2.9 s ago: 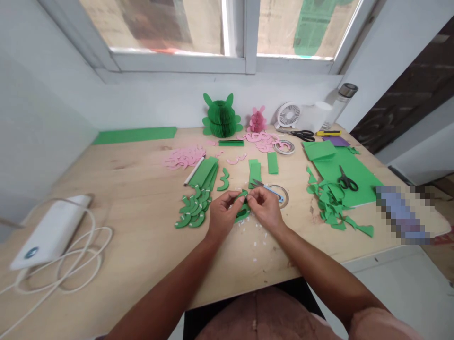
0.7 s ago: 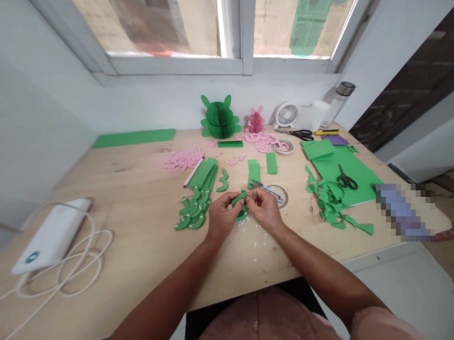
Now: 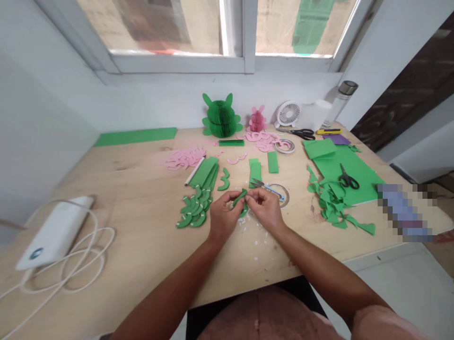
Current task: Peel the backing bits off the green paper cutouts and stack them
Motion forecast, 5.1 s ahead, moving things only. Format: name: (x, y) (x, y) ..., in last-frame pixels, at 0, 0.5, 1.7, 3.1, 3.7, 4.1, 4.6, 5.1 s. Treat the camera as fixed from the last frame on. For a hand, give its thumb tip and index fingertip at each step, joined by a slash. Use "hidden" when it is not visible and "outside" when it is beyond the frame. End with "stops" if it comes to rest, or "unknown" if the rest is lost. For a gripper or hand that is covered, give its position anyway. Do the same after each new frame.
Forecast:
left hand: (243, 200)/(243, 196) (243, 200)/(244, 196) (244, 197)/(242, 193) (240, 196)/(242, 195) (237, 196)/(239, 197) (236, 198)/(238, 201) (224, 189)/(227, 187) (232, 188)/(239, 187)
right hand: (247, 199)/(246, 200) (248, 199)/(249, 201) (249, 195)/(247, 191) (246, 200)/(246, 202) (246, 199)/(247, 201) (249, 194)/(252, 195) (253, 189)/(257, 188) (254, 189)/(257, 190)

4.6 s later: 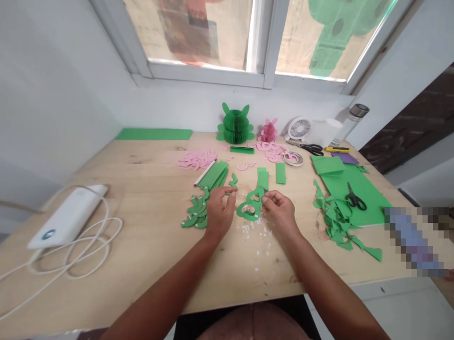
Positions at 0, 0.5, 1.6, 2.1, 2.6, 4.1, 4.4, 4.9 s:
green paper cutout with holes: (252, 205) (252, 205) (250, 194) (250, 195) (249, 194) (254, 192) stops
left hand: (233, 194)/(236, 192) (242, 195)/(247, 194) (254, 207)/(248, 191) (254, 209)/(246, 191) (252, 209)/(245, 191) (248, 204)/(249, 205) stops
right hand: (262, 198)/(265, 198) (262, 198)/(265, 199) (256, 203)/(259, 205) (256, 203)/(258, 204) (254, 205)/(257, 206) (256, 205)/(256, 210) stops

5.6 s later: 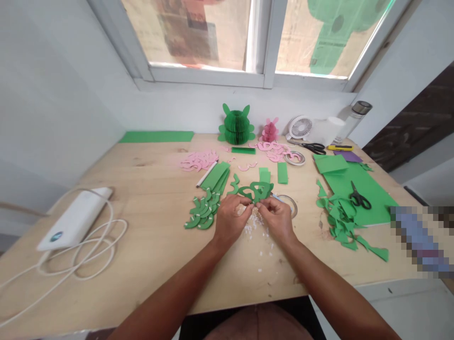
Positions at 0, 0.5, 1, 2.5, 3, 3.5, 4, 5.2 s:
right hand: (259, 205)/(259, 211) (258, 204)/(258, 209) (258, 205)/(258, 209) (264, 202)/(264, 200) (258, 208)/(257, 210) stops

